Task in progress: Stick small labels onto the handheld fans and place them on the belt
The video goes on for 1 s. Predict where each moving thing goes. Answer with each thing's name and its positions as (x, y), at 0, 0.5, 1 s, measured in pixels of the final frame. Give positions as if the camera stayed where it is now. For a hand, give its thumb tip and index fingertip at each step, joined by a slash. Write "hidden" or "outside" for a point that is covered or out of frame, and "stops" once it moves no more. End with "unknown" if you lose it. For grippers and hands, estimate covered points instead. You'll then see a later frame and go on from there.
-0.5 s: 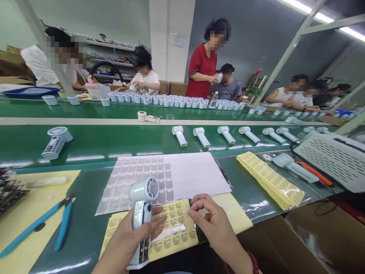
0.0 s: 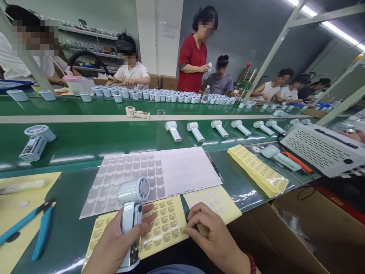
light blue handheld fan: (132, 219) (133, 215) (127, 210)
small clear printed label: (184, 231) (137, 243) (128, 234)
left hand: (151, 217)/(145, 205) (128, 198)/(138, 196) (121, 197)/(128, 192)
right hand: (188, 229)/(188, 235) (139, 243)/(146, 243) (131, 233)/(135, 236)

